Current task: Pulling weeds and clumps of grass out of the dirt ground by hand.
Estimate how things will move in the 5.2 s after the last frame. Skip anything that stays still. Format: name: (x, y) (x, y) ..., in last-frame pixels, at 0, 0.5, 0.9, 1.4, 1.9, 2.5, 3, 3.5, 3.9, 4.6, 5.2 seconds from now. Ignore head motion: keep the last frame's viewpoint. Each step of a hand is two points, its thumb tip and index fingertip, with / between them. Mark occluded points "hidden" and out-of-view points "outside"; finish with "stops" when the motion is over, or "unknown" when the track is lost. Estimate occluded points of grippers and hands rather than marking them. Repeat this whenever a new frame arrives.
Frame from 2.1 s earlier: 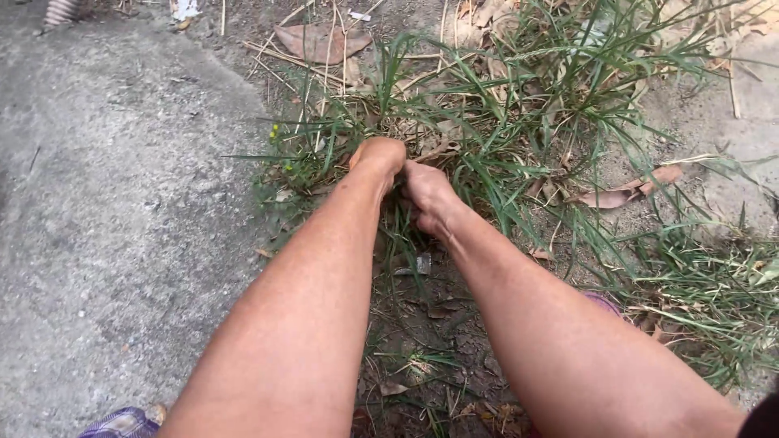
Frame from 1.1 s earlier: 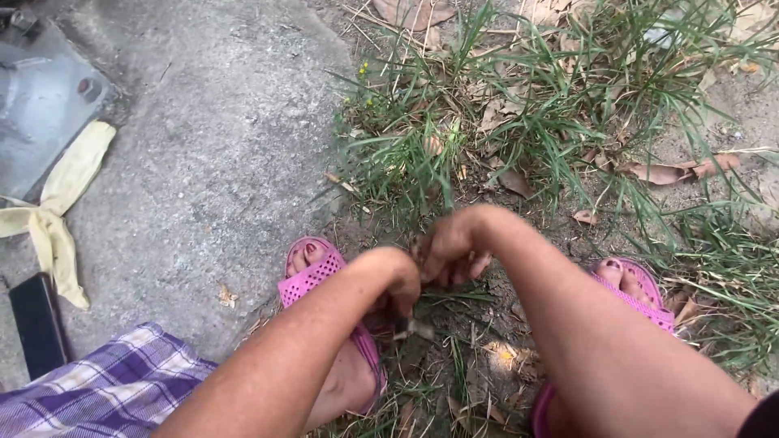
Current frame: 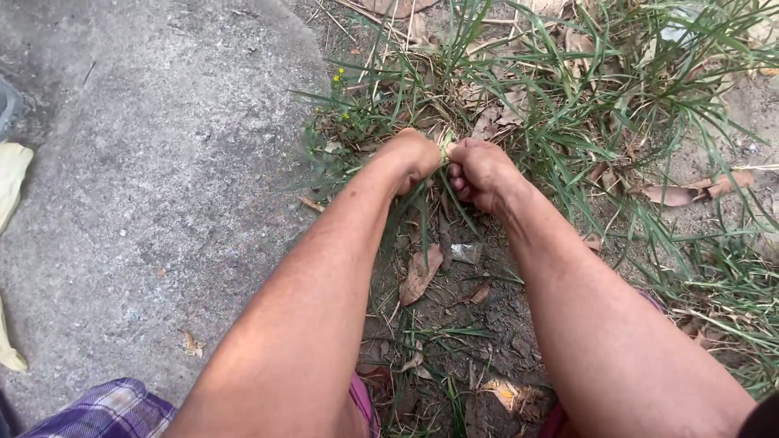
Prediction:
green grass tuft: (442, 164) (400, 160) (398, 171) (434, 177) (443, 166) (438, 144) (431, 153) (444, 157) (424, 174) (451, 173) (451, 179)
left hand: (429, 161)/(428, 171) (375, 124)/(378, 134) (416, 138)/(394, 132) (438, 151)/(437, 162) (436, 155)/(434, 154) (425, 124)/(429, 134) (417, 108)/(420, 117) (442, 118)/(436, 132) (426, 118)/(425, 139) (453, 156)/(452, 162) (444, 174)/(439, 165)
right hand: (451, 151)/(452, 156) (495, 127)/(497, 132) (453, 176)/(452, 185) (445, 150)/(440, 152) (444, 149)/(440, 154) (468, 145)/(464, 150) (464, 145)/(459, 151) (469, 121)/(463, 128) (429, 189)/(436, 200) (458, 152)/(457, 156) (454, 150)/(455, 158)

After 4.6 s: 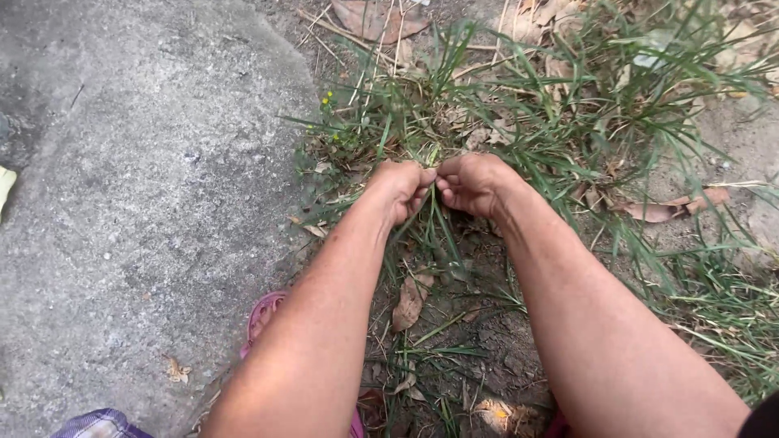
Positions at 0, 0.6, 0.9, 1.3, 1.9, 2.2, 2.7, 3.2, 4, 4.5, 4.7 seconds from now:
green grass tuft: (432, 189) (432, 192) (430, 193) (429, 195) (423, 185) (423, 190) (422, 188) (433, 186) (433, 175) (434, 247) (441, 312)
left hand: (433, 172)/(432, 179) (424, 190)/(420, 181) (421, 183)/(420, 184) (420, 180)/(415, 180) (424, 177)/(427, 183) (426, 177)/(424, 181) (425, 177)/(428, 175) (425, 159)/(427, 161) (429, 153)/(438, 161) (428, 223)/(440, 241) (437, 297)/(435, 312)
right hand: (438, 169)/(437, 172) (434, 167)/(435, 175) (433, 167)/(433, 178) (433, 166)/(431, 176) (442, 170)/(435, 173) (435, 171)/(430, 171) (429, 168)/(431, 171) (436, 163)/(437, 171) (430, 146)/(429, 147) (425, 214)/(427, 220) (419, 255)/(421, 270)

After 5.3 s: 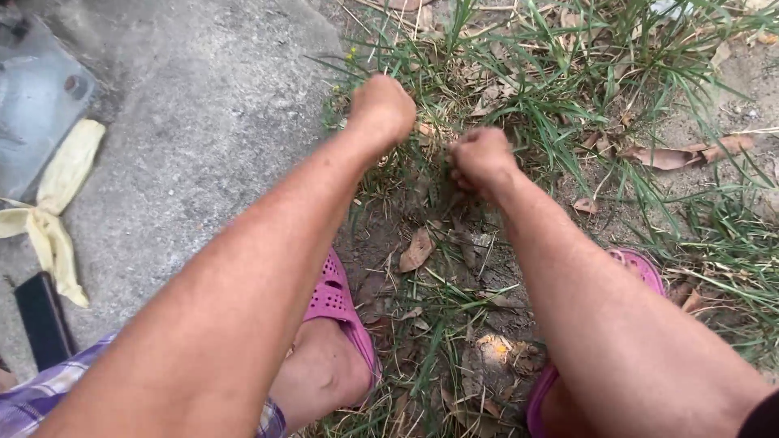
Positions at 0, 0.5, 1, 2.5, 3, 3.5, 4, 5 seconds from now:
green grass tuft: hidden hidden hidden hidden (441, 119) (459, 133) (448, 117) (463, 283)
left hand: (406, 108)/(400, 111) (425, 135)/(420, 145) (427, 116)/(432, 133) (425, 229)/(412, 224) (451, 103)/(454, 93) (464, 141)/(444, 128) (451, 127)/(445, 109) (446, 249)/(438, 234)
right hand: (449, 155)/(443, 162) (432, 126)/(439, 142) (426, 127)/(440, 138) (451, 171)/(452, 177) (462, 123)/(456, 127) (452, 117)/(457, 124) (455, 120)/(451, 126) (445, 183)/(447, 158)

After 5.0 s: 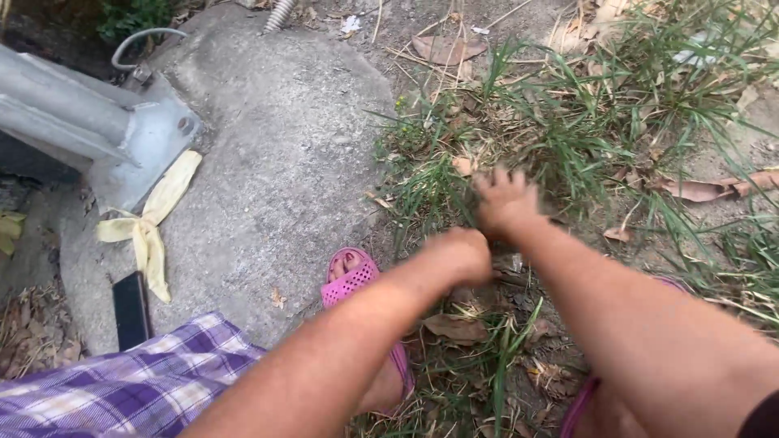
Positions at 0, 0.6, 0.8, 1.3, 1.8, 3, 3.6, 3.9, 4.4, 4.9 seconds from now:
green grass tuft: (487, 298) (504, 351) stops
green grass tuft: hidden (445, 184) (440, 191) (438, 201) (452, 202) (455, 198) (459, 193) (457, 197) (459, 201) (451, 262)
left hand: (473, 270)/(466, 256) (448, 171)/(429, 160) (431, 171)/(419, 169) (438, 171)/(442, 178) (451, 192)/(451, 192) (440, 174)/(433, 176) (458, 170)/(448, 167) (460, 180)/(459, 190) (455, 177)/(454, 183) (442, 248)/(433, 251)
right hand: (474, 210)/(476, 187) (478, 172)/(472, 172) (472, 178)/(461, 167) (457, 214)/(447, 225) (459, 183)/(457, 188) (464, 183)/(467, 188) (464, 180)/(461, 182) (459, 181)/(458, 183) (463, 184)/(456, 186) (454, 270)/(456, 277)

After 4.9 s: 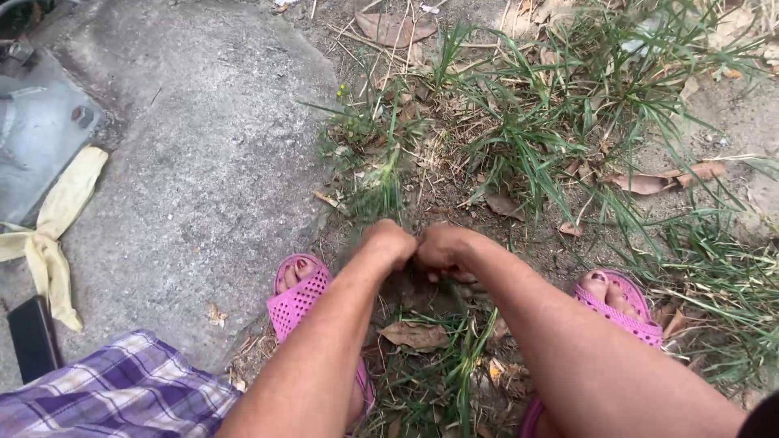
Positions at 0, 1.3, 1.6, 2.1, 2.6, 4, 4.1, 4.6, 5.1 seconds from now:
green grass tuft: hidden (419, 171) (425, 173) (429, 176) (431, 300) hidden hidden hidden hidden
left hand: (406, 242)/(397, 245) (408, 145)/(398, 145) (415, 150)/(410, 147) (419, 177)/(423, 169) (405, 215)/(402, 222) (441, 157)/(445, 157) (438, 175)/(441, 173) (322, 211)/(319, 197) (389, 160)/(377, 166)
right hand: (420, 263)/(422, 270) (413, 145)/(419, 146) (416, 144)/(417, 150) (429, 155)/(429, 167) (434, 310)/(446, 313) (445, 145)/(442, 155) (444, 161)/(448, 177) (403, 273)/(390, 256) (434, 160)/(432, 164)

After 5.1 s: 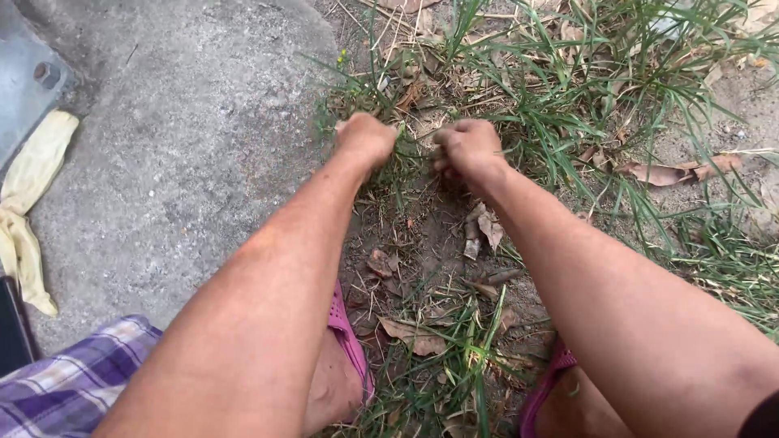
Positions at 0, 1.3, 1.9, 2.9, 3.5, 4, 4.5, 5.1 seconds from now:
green grass tuft: (396, 152) (408, 161) (401, 153) (409, 164) (387, 174) (387, 174) (365, 180) (398, 178)
left hand: (393, 133)/(379, 138) (400, 152)/(401, 152) (374, 141)/(375, 140) (391, 128)/(389, 125) (359, 93)/(350, 103) (438, 319)/(426, 301) (376, 143)/(372, 142) (396, 161)/(390, 171)
right hand: (444, 137)/(440, 141) (405, 138)/(412, 143) (441, 133)/(453, 141) (407, 139)/(420, 136) (437, 169)/(440, 163) (432, 208)/(422, 191) (386, 230)/(382, 230) (403, 156)/(405, 161)

